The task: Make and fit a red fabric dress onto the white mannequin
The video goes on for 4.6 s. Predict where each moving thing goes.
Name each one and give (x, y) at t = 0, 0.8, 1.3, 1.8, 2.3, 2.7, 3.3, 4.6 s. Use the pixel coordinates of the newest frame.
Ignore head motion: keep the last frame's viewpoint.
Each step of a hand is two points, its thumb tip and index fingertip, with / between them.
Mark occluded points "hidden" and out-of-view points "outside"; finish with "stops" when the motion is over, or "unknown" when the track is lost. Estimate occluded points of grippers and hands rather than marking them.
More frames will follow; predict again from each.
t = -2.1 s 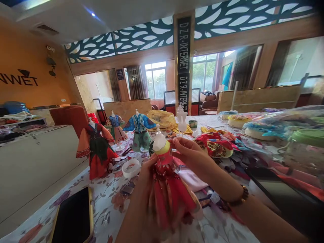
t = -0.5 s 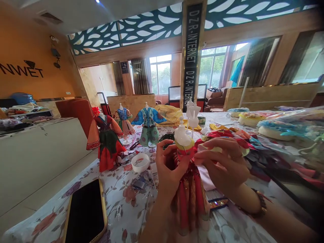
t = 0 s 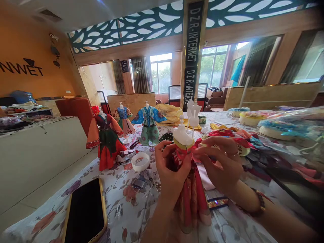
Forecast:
right hand: (198, 148)/(195, 153) (197, 149)/(194, 154) (195, 150)/(194, 154) (193, 147)/(202, 147) (196, 149)/(195, 152) (197, 149)/(197, 153) (200, 151)/(195, 154) (200, 147)/(195, 149)

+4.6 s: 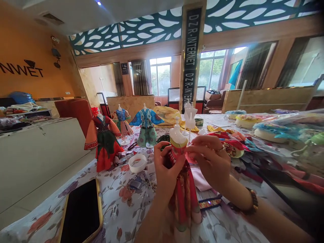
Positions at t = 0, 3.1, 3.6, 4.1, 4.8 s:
left hand: (184, 155)/(170, 144) (173, 160)/(177, 146) (172, 161)/(174, 142) (154, 143)/(161, 138) (162, 145)/(161, 131)

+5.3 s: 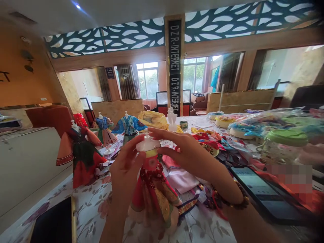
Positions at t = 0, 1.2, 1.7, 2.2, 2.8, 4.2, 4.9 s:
white mannequin in red and gold dress: (152, 181) (150, 186) (150, 187) (150, 187) (150, 188) (152, 184) (153, 184)
left hand: (145, 150)/(140, 137) (139, 150)/(141, 142) (140, 152)/(136, 145) (138, 150)/(136, 145) (131, 154)/(132, 146) (150, 171)/(147, 159) (153, 170)/(150, 159)
right hand: (159, 148)/(146, 128) (155, 147)/(147, 132) (156, 150)/(147, 131) (154, 149)/(144, 131) (154, 148)/(144, 135) (151, 146)/(145, 140) (156, 171)/(154, 167)

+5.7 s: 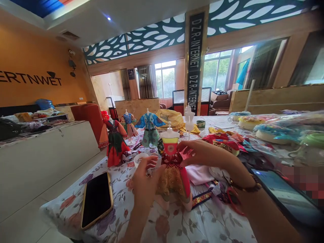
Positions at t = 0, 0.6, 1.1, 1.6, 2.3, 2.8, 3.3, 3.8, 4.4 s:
white mannequin in red and gold dress: (172, 167) (171, 167) (167, 161) (165, 161) (165, 165) (164, 170) stops
red-handled scissors: (233, 199) (233, 199) (233, 199) (233, 199) (233, 199) (233, 199) (233, 199) (233, 192) (234, 186)
left hand: (163, 164)/(158, 159) (155, 156)/(155, 153) (152, 158)/(152, 153) (154, 153)/(154, 149) (162, 155)/(159, 149) (165, 164)/(158, 151) (165, 161)/(159, 152) (167, 162)/(159, 152) (165, 166)/(157, 154)
right hand: (179, 164)/(176, 154) (173, 126)/(165, 124) (162, 118)/(161, 118) (160, 113)/(163, 116) (157, 118)/(160, 119) (155, 128)/(159, 127) (201, 145)/(201, 149) (244, 199)/(236, 194) (237, 185)/(236, 182)

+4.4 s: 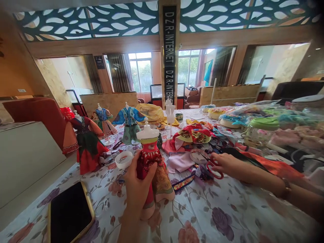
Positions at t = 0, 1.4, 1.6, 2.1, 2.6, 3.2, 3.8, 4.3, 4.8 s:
red-handled scissors: (213, 167) (206, 161) stops
small white tape strip: hidden hidden hidden (156, 159) (156, 156) (156, 154) (167, 151) (163, 150) (161, 155)
left hand: (153, 162)/(143, 151) (148, 160)/(143, 151) (150, 157)/(144, 149) (151, 158)/(145, 154) (150, 159)/(145, 153) (152, 157)/(147, 155) (153, 156)/(148, 149) (150, 153)/(140, 146) (151, 153)/(139, 146)
right hand: (213, 166)/(211, 163) (221, 175)/(222, 179) (188, 162)/(189, 167) (162, 160)/(160, 161) (160, 159)/(160, 162) (166, 153)/(163, 159) (159, 155)/(164, 160) (156, 151)/(161, 159) (165, 151)/(163, 156)

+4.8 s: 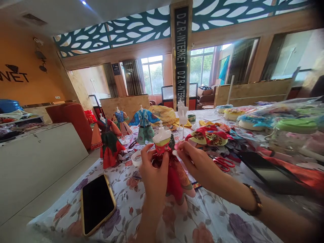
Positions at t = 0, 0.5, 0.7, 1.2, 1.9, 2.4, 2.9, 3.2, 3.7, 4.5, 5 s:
white mannequin in red and gold dress: (169, 169) (170, 168) (170, 168) (169, 166) (166, 164) (167, 164) (168, 163) (168, 161) (167, 162) (169, 163) (169, 164)
left hand: (166, 152)/(155, 145) (167, 151)/(156, 145) (167, 153)/(156, 145) (164, 154)/(155, 147) (163, 150)/(163, 147) (165, 150)/(164, 146) (165, 148)/(166, 144) (166, 149)/(167, 144) (165, 148)/(166, 144) (172, 154)/(167, 139) (174, 153)/(167, 142)
right hand: (179, 150)/(177, 154) (173, 150)/(173, 155) (175, 153)/(170, 156) (178, 155)/(167, 153) (172, 150)/(169, 151) (180, 152)/(168, 150) (179, 151)/(173, 153) (178, 147)/(176, 151) (176, 148)/(173, 154) (176, 143)/(171, 142) (195, 140)/(182, 139)

